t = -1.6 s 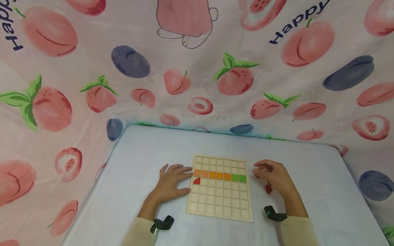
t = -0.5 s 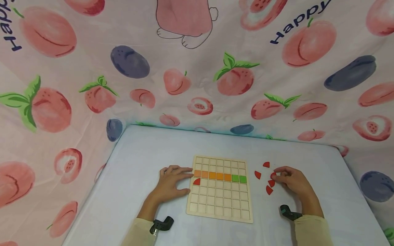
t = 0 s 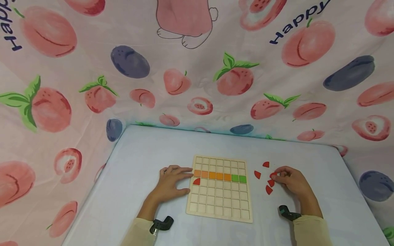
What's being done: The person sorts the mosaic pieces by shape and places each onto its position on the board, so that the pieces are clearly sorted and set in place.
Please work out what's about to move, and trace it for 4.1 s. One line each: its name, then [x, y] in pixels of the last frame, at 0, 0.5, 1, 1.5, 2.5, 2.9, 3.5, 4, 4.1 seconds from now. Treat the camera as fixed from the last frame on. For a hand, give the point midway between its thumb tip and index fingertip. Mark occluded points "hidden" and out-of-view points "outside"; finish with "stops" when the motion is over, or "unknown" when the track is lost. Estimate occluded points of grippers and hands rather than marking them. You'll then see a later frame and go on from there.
red quarter-circle mosaic piece: [273, 176] [271, 176] [268, 172] [248, 169] [211, 177] [206, 180] stops
right hand: [272, 175] [272, 173] [269, 169] [251, 168] [215, 175] [209, 178] stops

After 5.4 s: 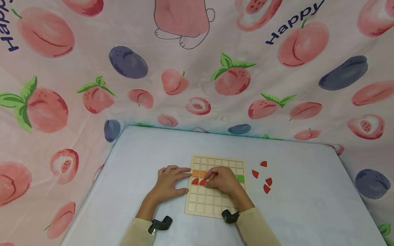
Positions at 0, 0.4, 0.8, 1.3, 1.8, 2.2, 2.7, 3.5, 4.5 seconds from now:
red quarter-circle mosaic piece: [263, 164] [263, 164] [263, 164] [263, 164] [263, 164] [263, 164] [263, 164] [250, 166] [225, 175]
right hand: [206, 182] [210, 181] [228, 173] [254, 162] [263, 163] [263, 164] [263, 165] [250, 166] [223, 176]

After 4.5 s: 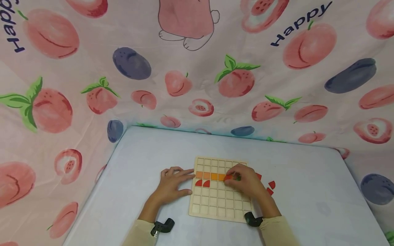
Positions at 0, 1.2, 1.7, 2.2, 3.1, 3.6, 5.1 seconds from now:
red quarter-circle mosaic piece: [228, 178] [215, 183] stops
right hand: [226, 179] [215, 184] [215, 185] [217, 183] [219, 183] [243, 179] [261, 178]

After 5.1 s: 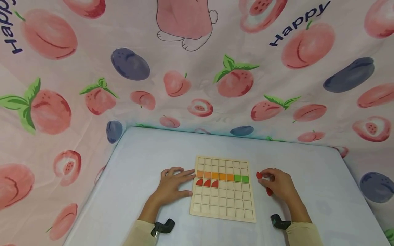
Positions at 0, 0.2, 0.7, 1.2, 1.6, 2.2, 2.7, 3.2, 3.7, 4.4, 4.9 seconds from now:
red quarter-circle mosaic piece: [259, 176] [260, 174] [258, 173] [252, 171] [242, 173] [231, 177] [227, 181] [225, 182] [223, 184] stops
right hand: [260, 177] [261, 176] [258, 175] [251, 168] [243, 171] [233, 176] [229, 179] [228, 179] [226, 182] stops

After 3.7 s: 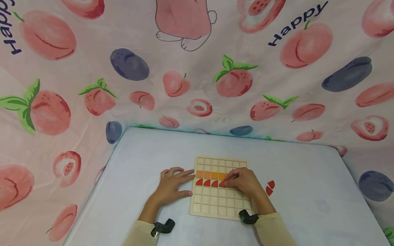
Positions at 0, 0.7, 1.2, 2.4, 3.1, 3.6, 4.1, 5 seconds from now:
right hand: [226, 181] [226, 183] [226, 184] [226, 184] [234, 181] [256, 180] [267, 183] [271, 182]

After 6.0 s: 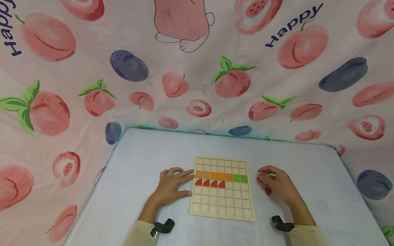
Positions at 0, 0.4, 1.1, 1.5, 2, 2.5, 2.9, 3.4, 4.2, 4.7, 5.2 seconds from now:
red quarter-circle mosaic piece: [260, 178] [252, 175] [237, 175] [232, 181] [230, 183] stops
right hand: [258, 174] [250, 173] [235, 176] [232, 179] [231, 179] [230, 181] [230, 182] [231, 183] stops

